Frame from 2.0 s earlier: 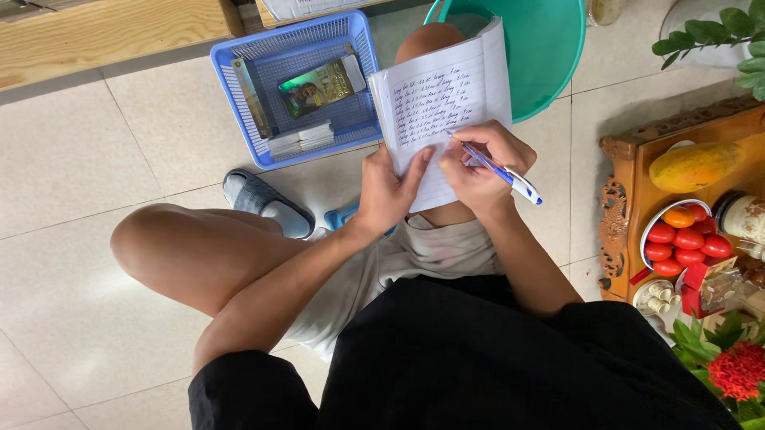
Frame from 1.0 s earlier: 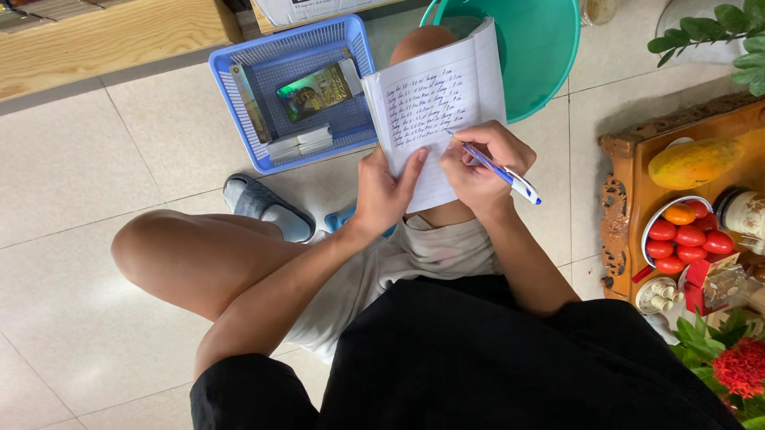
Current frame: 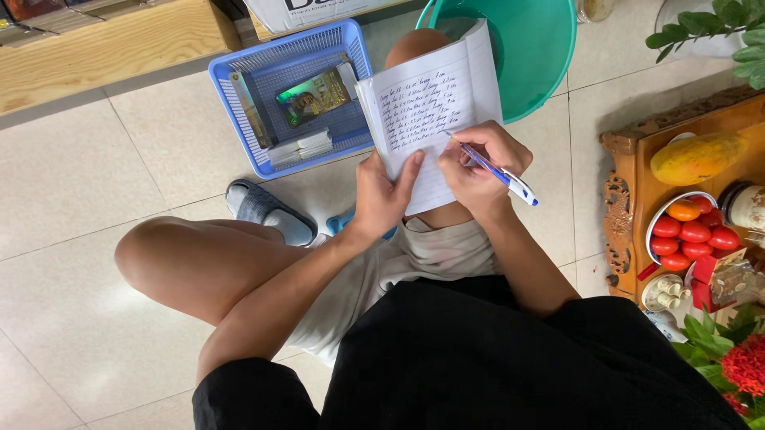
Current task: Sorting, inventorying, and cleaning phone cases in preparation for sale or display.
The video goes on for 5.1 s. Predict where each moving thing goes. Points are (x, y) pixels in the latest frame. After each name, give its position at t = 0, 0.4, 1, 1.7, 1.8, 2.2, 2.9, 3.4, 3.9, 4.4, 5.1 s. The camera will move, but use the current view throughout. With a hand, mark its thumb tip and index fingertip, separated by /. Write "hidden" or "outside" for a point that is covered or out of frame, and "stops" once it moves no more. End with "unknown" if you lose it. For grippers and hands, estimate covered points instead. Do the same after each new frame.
lined notebook: (432, 116) (431, 116) (429, 115) (429, 115) (429, 115) (429, 115) (440, 124) outside outside stops
blue and white pen: (495, 171) (495, 170) (495, 172) (489, 171) (489, 171) (497, 172) (537, 175) outside outside outside outside
left hand: (419, 150)/(400, 169) (417, 149)/(400, 168) (417, 149)/(398, 168) (417, 149)/(397, 170) (418, 149)/(398, 170) (418, 149)/(399, 169) (421, 140)/(401, 164) (310, 8)/outside (303, 1)/outside (296, 44)/(277, 22) (266, 77)/(251, 60)
right hand: (458, 135)/(458, 138) (458, 135)/(458, 138) (457, 138)/(456, 140) (451, 136)/(451, 138) (451, 135)/(452, 139) (460, 136)/(460, 137) (514, 135)/(494, 133) outside outside outside outside

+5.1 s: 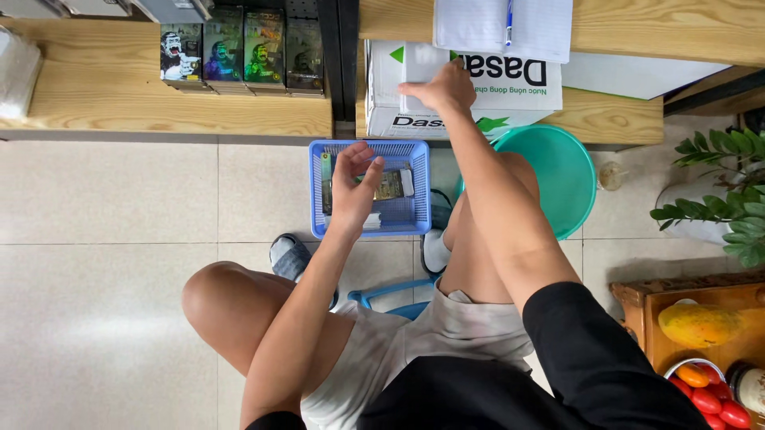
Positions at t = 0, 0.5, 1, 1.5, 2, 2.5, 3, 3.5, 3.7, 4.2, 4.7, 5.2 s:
stack of white sleeved screen protectors: (423, 79) (382, 123) (341, 140) (342, 126) (357, 135) (358, 128) (365, 133) stops
left hand: (377, 160)/(368, 147) (380, 137)/(343, 145) (370, 139)/(318, 99) (364, 118)/(347, 105) (368, 119)/(355, 129) (352, 118)/(353, 127) (369, 122)/(360, 125) stops
right hand: (397, 89)/(450, 73) (380, 162)/(403, 138) (401, 135)/(369, 134) (371, 172)/(373, 154) (387, 155)/(391, 161) (393, 146)/(390, 134) (373, 176)/(376, 126) (379, 170)/(380, 125) (381, 167)/(381, 126) (388, 152)/(391, 114) (376, 166)/(376, 131) (385, 158)/(382, 135)

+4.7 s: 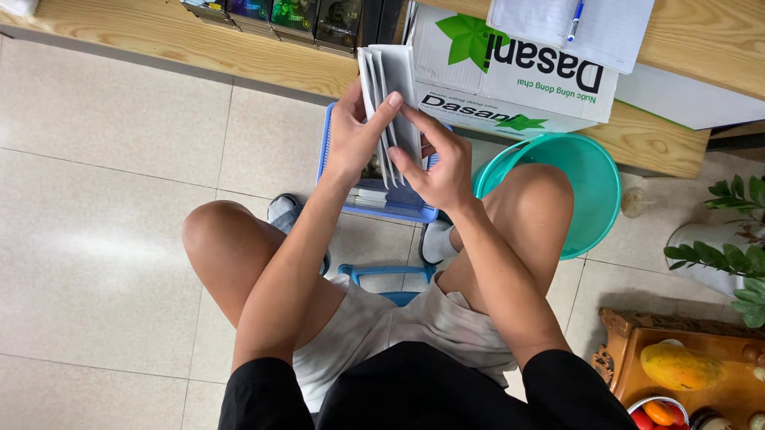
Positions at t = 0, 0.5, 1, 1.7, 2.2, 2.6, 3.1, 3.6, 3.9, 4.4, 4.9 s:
lined notebook: (570, 29) (570, 29) (570, 29) (570, 29) (570, 29) (570, 29) (570, 29) (570, 29) (570, 29) (570, 29) (602, 4)
blue and white pen: (576, 18) (576, 18) (576, 18) (576, 18) (576, 18) (576, 18) (576, 18) (576, 18) outside (629, 80) (638, 56)
stack of white sleeved screen protectors: (390, 112) (389, 111) (389, 107) (368, 108) (378, 101) (375, 91) (449, 55) (456, 56) stops
left hand: (397, 96)/(386, 100) (391, 94)/(385, 99) (389, 91)/(386, 92) (392, 96)/(353, 75) (415, 114)/(350, 56) (390, 80)/(339, 64) (392, 91)/(341, 65) (381, 100)/(358, 79) (399, 105)/(382, 86) (424, 111)/(409, 92) (429, 119)/(421, 109)
right hand: (395, 146)/(403, 108) (407, 140)/(408, 114) (409, 138)/(412, 111) (384, 154)/(401, 113) (415, 135)/(405, 106) (405, 142)/(413, 147) (448, 84)/(440, 101) outside (581, 29)/(586, 36) (653, 48)/(632, 50) (591, 33)/(576, 48)

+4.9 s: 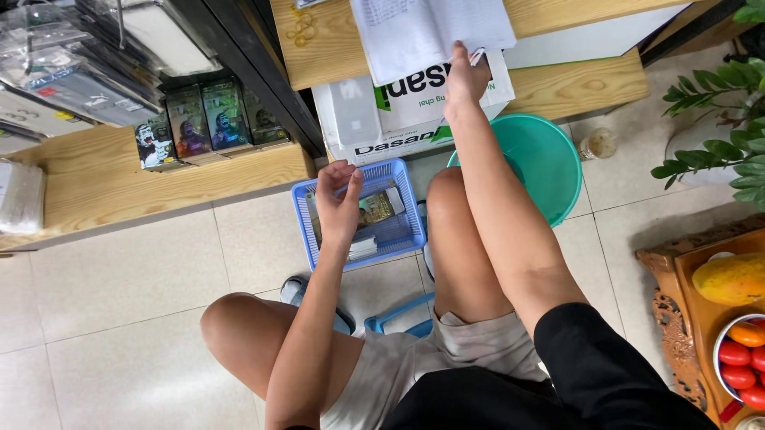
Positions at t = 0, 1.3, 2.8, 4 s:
lined notebook: (433, 31) (436, 244) (448, 221) (449, 219)
blue and white pen: (476, 56) (536, 292) (485, 257) (491, 262)
left hand: (357, 172)/(349, 166) (428, 259)/(415, 252) (443, 251)/(433, 242) (443, 252)/(433, 242)
right hand: (459, 42)/(456, 57) (516, 278)/(509, 293) (450, 237)/(455, 238) (454, 237)/(456, 241)

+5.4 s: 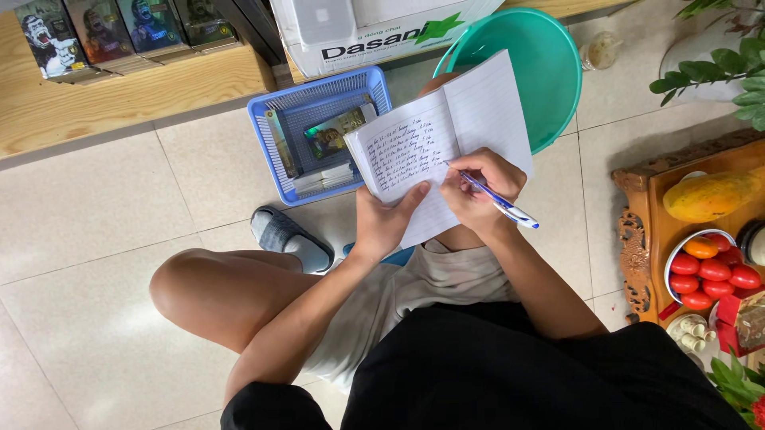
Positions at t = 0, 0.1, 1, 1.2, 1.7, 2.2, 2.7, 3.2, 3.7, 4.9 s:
lined notebook: (442, 147) (443, 147) (401, 187) (402, 188) (419, 181) (390, 82) outside outside stops
blue and white pen: (494, 197) (495, 197) (442, 198) (428, 197) (438, 192) (430, 78) outside outside stops
shiny green-gold gorilla box: (336, 131) (336, 131) (336, 131) (336, 131) (336, 131) (336, 131) (336, 131) (336, 131) (346, 131) (264, 167)
left hand: (428, 181)/(417, 168) (428, 180)/(417, 168) (390, 196)/(380, 174) (389, 192)/(380, 173) (393, 191)/(389, 171) (362, 137)/(350, 115) (355, 123)/(348, 106) (301, 111)/(288, 98) (256, 134)/(250, 128) (269, 112)/(244, 89)
right hand: (456, 163)/(455, 167) (456, 164)/(455, 167) (425, 204)/(428, 159) (414, 261)/(424, 166) (471, 227)/(433, 214) (447, 111)/(445, 117) outside (340, 64)/(345, 91) (365, 137)/(382, 131) (292, 124)/(283, 116)

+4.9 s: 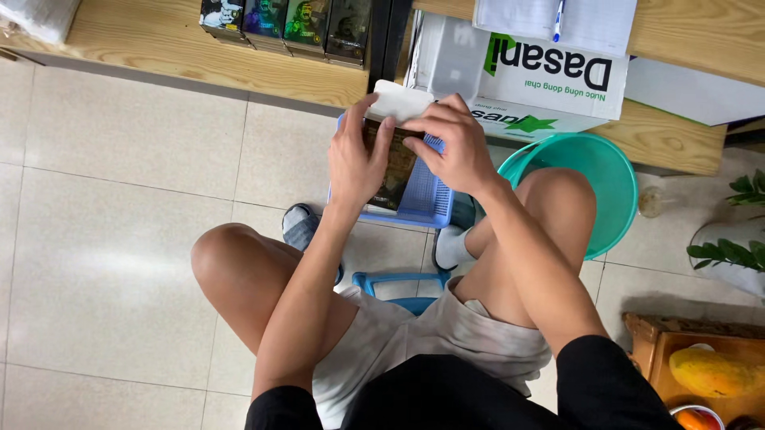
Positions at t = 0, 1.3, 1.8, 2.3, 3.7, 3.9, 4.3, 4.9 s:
stack of white sleeved screen protectors: (458, 60) (452, 67) (487, 93) (462, 120) (426, 102) hidden hidden hidden
shiny green-gold gorilla box: (387, 158) (337, 117) (326, 129) (374, 125) (403, 114) (398, 113) (392, 117) (387, 112)
left hand: (393, 120)/(380, 95) (384, 142)/(364, 106) (372, 153)/(375, 118) (408, 154)/(394, 82) (435, 141)/(404, 95) (432, 137)/(398, 90) (428, 139)/(406, 92) (426, 129)/(387, 82)
right hand: (405, 138)/(402, 129) (455, 95)/(455, 103) (437, 120)/(453, 111) (421, 135)/(442, 109) (441, 118)/(435, 99) (420, 132)/(415, 101) (437, 116)/(434, 102) (407, 137)/(417, 97)

